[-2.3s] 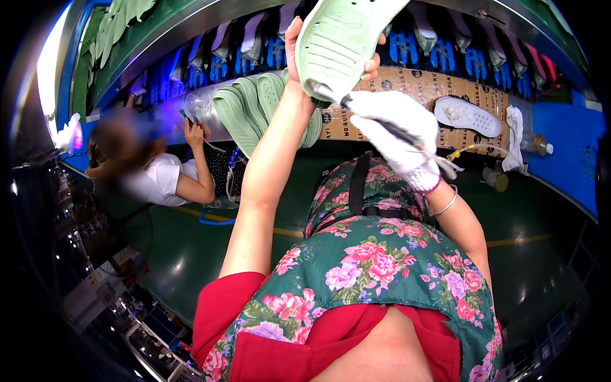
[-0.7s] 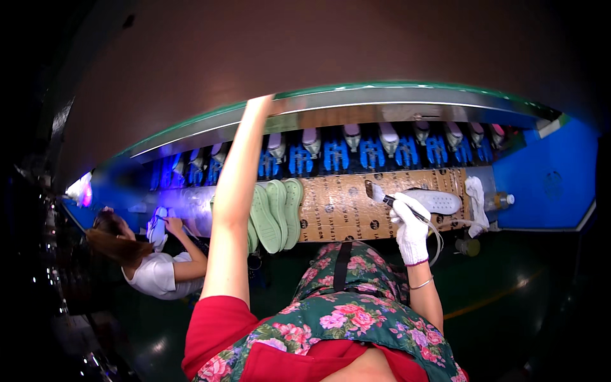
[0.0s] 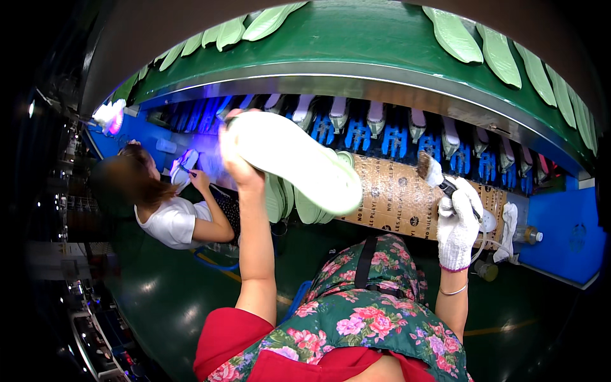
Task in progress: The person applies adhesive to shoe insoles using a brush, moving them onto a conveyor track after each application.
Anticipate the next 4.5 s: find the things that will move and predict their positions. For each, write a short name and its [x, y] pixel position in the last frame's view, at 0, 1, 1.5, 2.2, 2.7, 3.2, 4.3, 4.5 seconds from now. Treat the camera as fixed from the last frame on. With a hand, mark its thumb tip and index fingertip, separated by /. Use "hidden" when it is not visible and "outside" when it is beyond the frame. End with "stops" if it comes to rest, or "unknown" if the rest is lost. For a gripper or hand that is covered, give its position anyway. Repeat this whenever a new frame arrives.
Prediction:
black-handled glue brush: [449, 189] [405, 185] [395, 182] [374, 198] [357, 227] [367, 222] [407, 165] [408, 176]
light green shoe sole: [296, 160] [374, 204] [363, 200] [347, 168] [334, 151] [366, 149] [350, 142] [369, 167]
left hand: [233, 128]/[245, 112] [335, 182]/[391, 179] [332, 180]/[378, 177] [315, 153]/[367, 150] [296, 138]/[362, 140] [330, 112]/[391, 139] [308, 143]/[356, 134] [331, 168]/[370, 158]
right hand: [455, 194]/[454, 180] [398, 188]/[399, 174] [381, 197]/[383, 182] [370, 212]/[365, 202] [358, 232]/[353, 223] [361, 229]/[354, 221] [411, 170]/[407, 153] [405, 185]/[411, 168]

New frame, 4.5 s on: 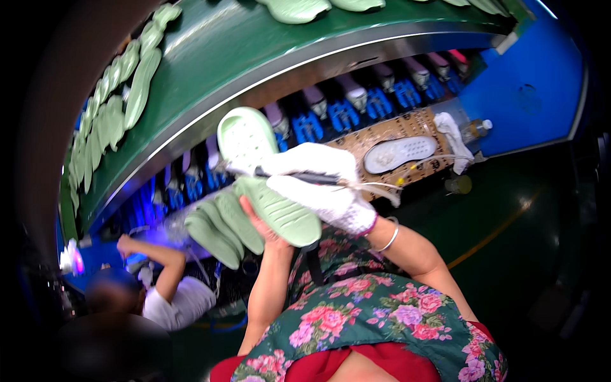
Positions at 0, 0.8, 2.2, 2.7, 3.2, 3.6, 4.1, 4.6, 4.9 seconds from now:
black-handled glue brush: [277, 175] [273, 186] [279, 232] [288, 212] [284, 224] [290, 189] [336, 173] [354, 180] [334, 184]
light green shoe sole: [267, 178] [275, 180] [235, 170] [242, 166] [248, 153] [257, 162] [209, 186] [236, 38] [236, 38]
left hand: [235, 200]/[264, 169] [255, 196]/[284, 168] [206, 179]/[243, 139] [201, 165]/[264, 137] [211, 149]/[264, 125] [230, 165]/[262, 140] [183, 226]/[245, 159] [242, 74]/[260, 55] [140, 113]/[134, 111]
right hand: [280, 183]/[275, 166] [280, 196]/[266, 181] [279, 236]/[268, 228] [287, 221]/[279, 213] [285, 232]/[276, 224] [295, 194]/[287, 183] [346, 177]/[337, 163] [356, 180]/[355, 170] [338, 181]/[336, 173]

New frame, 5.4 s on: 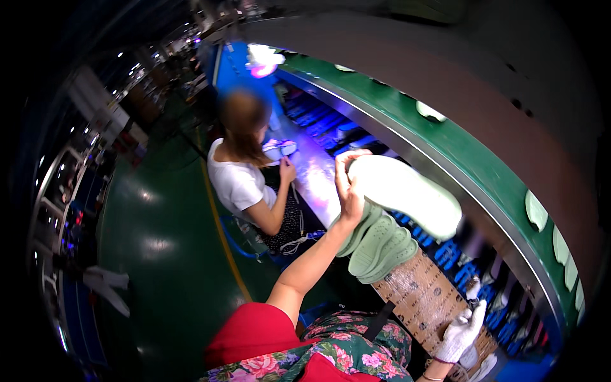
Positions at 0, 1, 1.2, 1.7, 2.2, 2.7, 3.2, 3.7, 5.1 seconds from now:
black-handled glue brush: [474, 302] [452, 281] [444, 280] [424, 289] [437, 283] [413, 293] [428, 290] [434, 294] [461, 283]
light green shoe sole: [405, 195] [419, 285] [419, 289] [417, 271] [416, 249] [422, 229] [441, 241] [459, 246] [438, 281]
left hand: [372, 169]/[369, 155] [404, 251]/[444, 275] [414, 258]/[439, 273] [409, 245]/[436, 255] [402, 220]/[440, 246] [402, 198]/[448, 227] [437, 190]/[473, 232] [468, 208]/[478, 240] [419, 277]/[439, 281]
right hand: [482, 309]/[484, 299] [446, 283]/[454, 274] [438, 284]/[444, 272] [425, 294]/[430, 282] [425, 293]/[432, 282] [408, 299]/[414, 290] [416, 297]/[420, 287] [428, 299]/[431, 291] [448, 295]/[464, 280]

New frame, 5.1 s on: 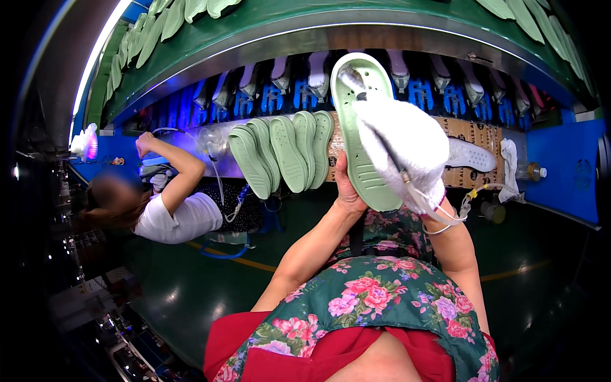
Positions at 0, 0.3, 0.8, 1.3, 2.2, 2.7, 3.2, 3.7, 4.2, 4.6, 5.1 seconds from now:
black-handled glue brush: [372, 119] [379, 112] [349, 140] [363, 135] [353, 178] [370, 161] [400, 110] [428, 145] [406, 148] [416, 134] [350, 153]
light green shoe sole: [365, 132] [356, 129] [338, 101] [316, 83] [345, 90] [358, 89] [358, 106] outside outside stops
light green shoe sole: hidden hidden hidden hidden hidden hidden hidden hidden hidden [201, 86] [342, 208]
left hand: [336, 150]/[369, 130] [325, 143]/[362, 123] [299, 119]/[351, 90] [283, 100]/[339, 70] [284, 70]/[367, 64] [302, 59]/[378, 59] [304, 102]/[358, 96] outside [242, 8]/[229, 2] [162, 139]/[150, 137] [311, 151]/[334, 145]
right hand: [374, 143]/[369, 113] [375, 134]/[371, 115] [355, 149]/[349, 133] [352, 150]/[347, 134] [354, 184]/[347, 172] [362, 179]/[358, 166] [399, 121]/[397, 106] [433, 150]/[433, 139] [412, 148]/[411, 140] [426, 134]/[421, 123] [363, 156]/[356, 140]

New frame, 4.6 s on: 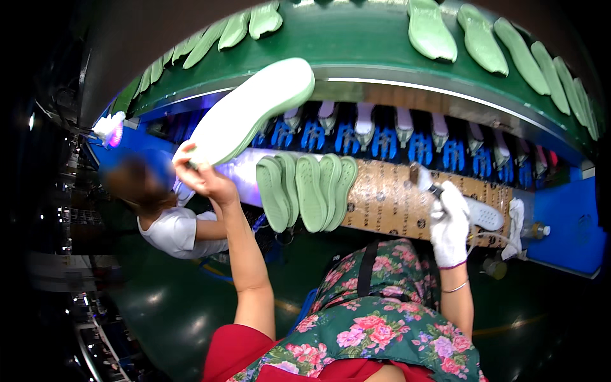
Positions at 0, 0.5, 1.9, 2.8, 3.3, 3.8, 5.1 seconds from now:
black-handled glue brush: [439, 193] [385, 206] [368, 217] [373, 213] [355, 243] [368, 233] [411, 170]
light green shoe sole: [250, 111] [361, 253] [361, 202] [330, 169] [334, 157] [377, 158] [378, 167]
left hand: [200, 152]/[188, 147] [342, 195]/[363, 193] [328, 181]/[370, 174] [296, 157]/[362, 159] [296, 137]/[357, 132] [341, 116]/[398, 140] [336, 182]/[385, 164]
right hand: [448, 194]/[445, 183] [397, 210]/[393, 195] [373, 222]/[368, 209] [365, 231]/[360, 217] [353, 249]/[347, 240] [363, 244]/[354, 236] [409, 178]/[413, 156]

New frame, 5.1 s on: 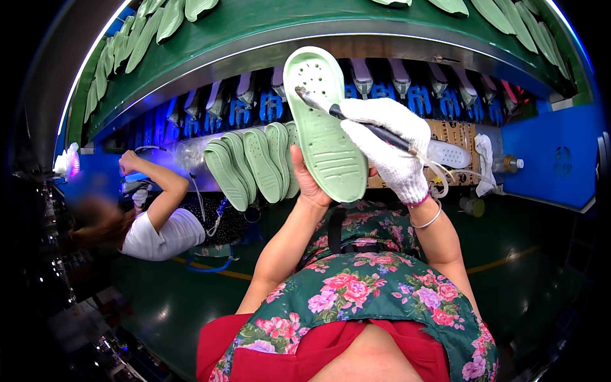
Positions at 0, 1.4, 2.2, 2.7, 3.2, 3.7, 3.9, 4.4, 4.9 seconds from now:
black-handled glue brush: [353, 119] [329, 162] [327, 189] [344, 165] [329, 186] [353, 153] [400, 144] [391, 154] [373, 152]
light green shoe sole: [325, 124] [304, 111] [303, 105] [319, 110] [323, 104] [316, 110] [292, 95] outside outside
left hand: [284, 148]/[332, 120] [265, 128]/[325, 99] [255, 111]/[317, 84] [260, 93]/[337, 82] [268, 89]/[338, 83] [265, 111]/[316, 98] [221, 125]/[304, 73] outside [209, 28]/[203, 14]
right hand: [353, 128]/[352, 105] [327, 171]/[320, 157] [324, 195]/[318, 183] [338, 180]/[332, 168] [329, 190]/[326, 178] [353, 156]/[349, 142] [401, 155]/[400, 139] [395, 157]/[395, 146] [378, 151]/[377, 143]

